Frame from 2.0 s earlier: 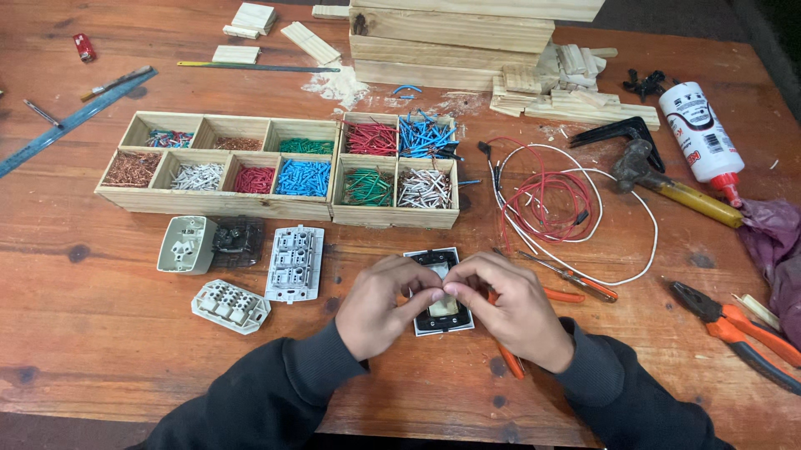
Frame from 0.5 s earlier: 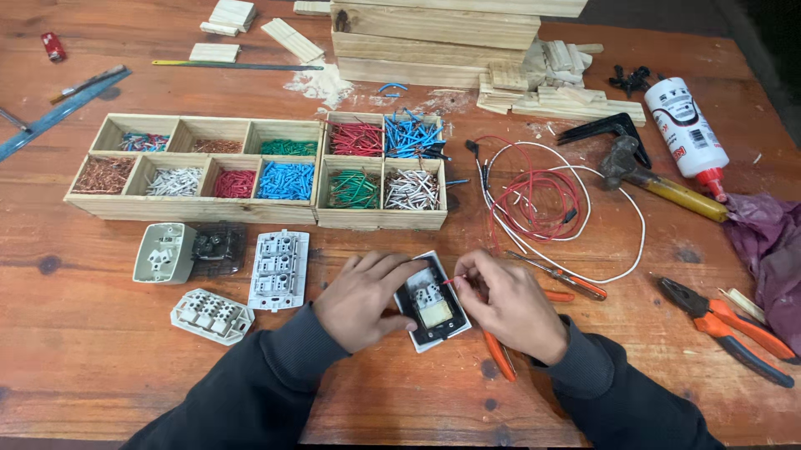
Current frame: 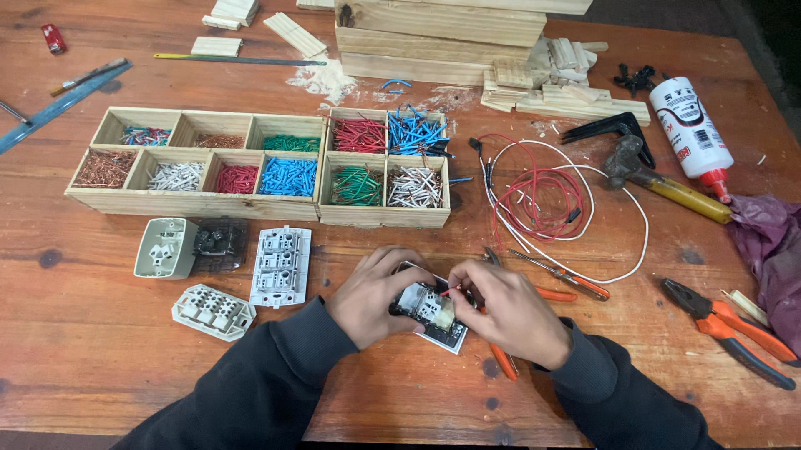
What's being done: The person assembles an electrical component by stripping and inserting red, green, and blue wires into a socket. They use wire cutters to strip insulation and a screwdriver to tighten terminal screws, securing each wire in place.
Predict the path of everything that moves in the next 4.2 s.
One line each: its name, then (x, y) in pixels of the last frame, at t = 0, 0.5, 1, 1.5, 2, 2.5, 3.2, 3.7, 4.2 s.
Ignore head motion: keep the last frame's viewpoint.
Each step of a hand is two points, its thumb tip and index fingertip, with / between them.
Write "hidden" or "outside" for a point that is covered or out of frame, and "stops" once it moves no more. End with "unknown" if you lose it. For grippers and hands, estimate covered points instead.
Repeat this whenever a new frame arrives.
right hand: (452, 293)/(451, 286) (448, 302)/(451, 294) (445, 304)/(451, 296) (446, 301)/(452, 293) (447, 301)/(453, 291) (446, 298)/(453, 288) (441, 296)/(450, 290) (442, 304)/(444, 293) (438, 302)/(437, 295)

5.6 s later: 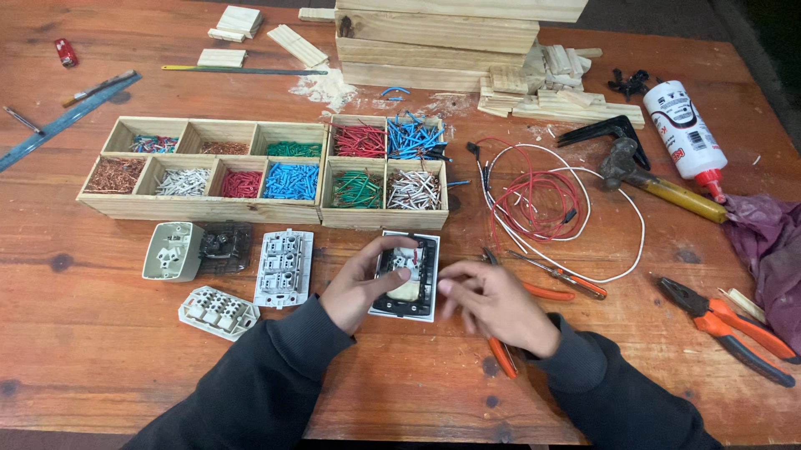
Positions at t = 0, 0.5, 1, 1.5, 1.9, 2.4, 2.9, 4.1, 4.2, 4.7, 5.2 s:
black and white socket plate: (404, 276) (398, 275) (396, 270) (397, 273) (398, 274) (399, 287) (397, 281) (394, 285) stops
short red wire: (414, 256) (408, 257) (405, 254) (407, 255) (407, 259) hidden hidden (398, 263) stops
orange-handled screwdriver: (561, 276) (551, 267) (543, 258) (535, 250) (486, 286) (463, 278) (463, 267) (453, 267) stops
left hand: (412, 271)/(413, 234) (408, 270)/(410, 245) (406, 268)/(407, 243) (407, 268)/(407, 245) (407, 271)/(409, 249) (403, 292)/(403, 273) (402, 286)/(398, 265) (390, 260)/(403, 265) (389, 255)/(400, 266) (397, 262)/(399, 271) (397, 262)/(400, 268)
right hand: (445, 286)/(437, 278) (514, 261)/(505, 254) (545, 273)/(542, 255) (535, 257)/(537, 251) (481, 291)/(464, 282) (479, 297)/(458, 275) (484, 280)/(477, 260) (487, 273)/(476, 255) stops

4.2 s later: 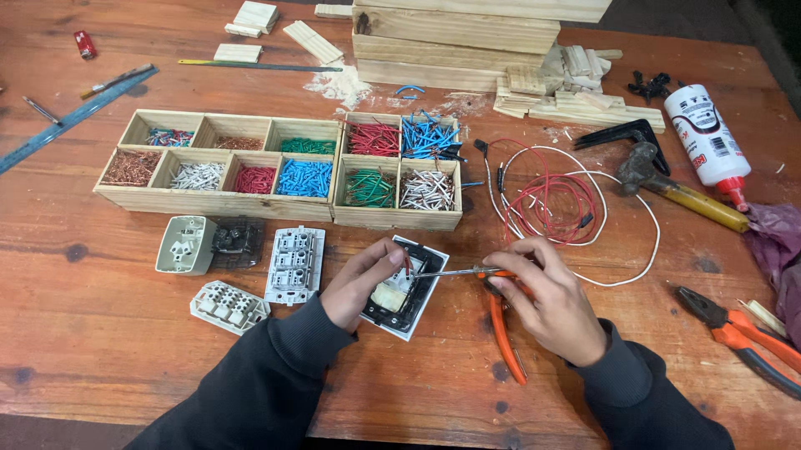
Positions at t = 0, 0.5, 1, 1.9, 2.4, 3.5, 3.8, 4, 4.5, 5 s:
orange-handled screwdriver: (464, 271) (466, 268) (466, 271) (467, 272) (475, 283) (478, 286) (476, 287) (475, 285) (474, 266) (470, 266)
left hand: (401, 255)/(412, 266) (409, 262)/(411, 272) (410, 262)/(412, 269) (406, 265)/(413, 270) (401, 283)/(417, 275) (403, 280)/(410, 276) (405, 282)/(410, 276) (407, 282)/(414, 275) (409, 268)/(416, 267) (409, 265)/(415, 265)
right hand: (497, 278)/(486, 260) (496, 278)/(488, 258) (499, 278)/(490, 256) (498, 278)/(488, 258) (506, 288)/(496, 267) (514, 297)/(505, 275) (510, 299)/(503, 277) (505, 292)/(495, 273) (515, 259)/(502, 248) (511, 257)/(496, 251)

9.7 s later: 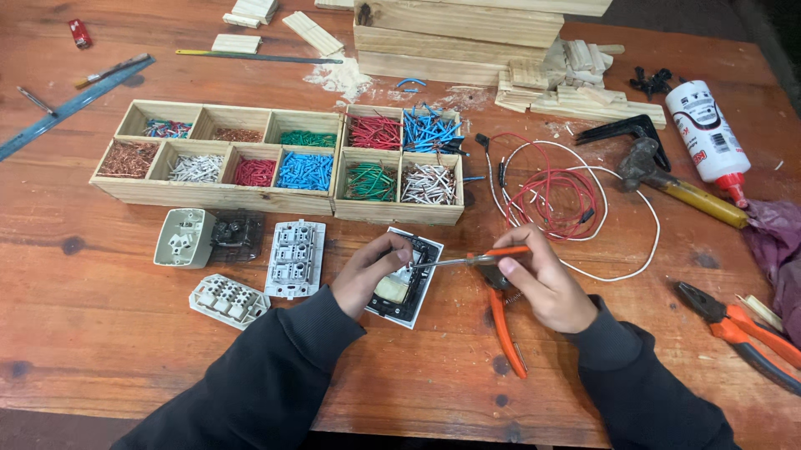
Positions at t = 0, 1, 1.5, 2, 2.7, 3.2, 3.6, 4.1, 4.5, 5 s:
right hand: (503, 260)/(495, 245) (503, 250)/(496, 251) (502, 250)/(498, 255) (500, 257)/(493, 248) (498, 251)/(496, 261) (500, 257)/(498, 257) (500, 247)/(499, 258) (502, 244)/(500, 258) (502, 254)/(495, 248) (499, 246)/(504, 271)

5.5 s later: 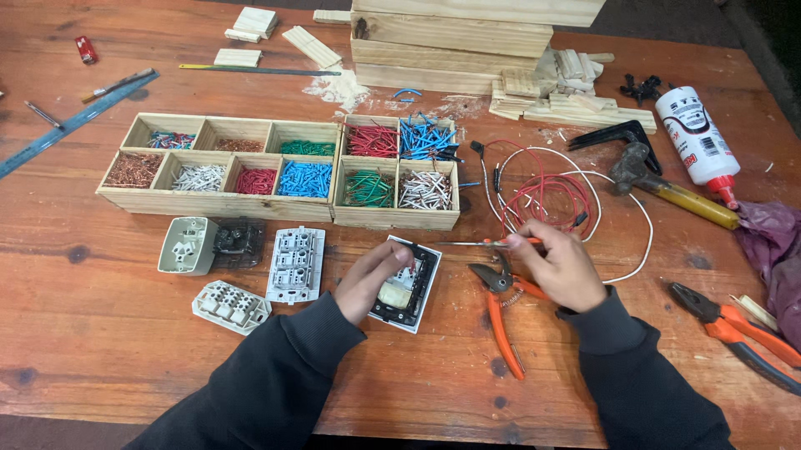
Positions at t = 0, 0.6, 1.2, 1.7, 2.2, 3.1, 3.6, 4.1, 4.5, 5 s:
black and white socket plate: (400, 284) (428, 286) (430, 290) (430, 296) (430, 299) stops
short red wire: (412, 266) (440, 275) (446, 281) (442, 286) (444, 287) stops
orange-handled screwdriver: (498, 244) (476, 249) (466, 250) stops
left hand: (406, 251)/(414, 263) (429, 295)/(434, 265) (434, 298)/(438, 272) (432, 304)/(438, 278) (423, 296)/(430, 280) (420, 289)/(426, 282) (424, 288)/(429, 275) (409, 262)/(410, 248) (367, 238)/(385, 242) (360, 236)/(390, 249)
right hand: (512, 240)/(516, 253) (485, 262)/(486, 243) (446, 327)/(450, 254) (445, 332)/(447, 264) (450, 328)/(450, 265) (450, 325)/(446, 273) (451, 325)/(446, 275) (453, 262)/(446, 245) (388, 196)/(393, 195) (381, 202)/(391, 204)

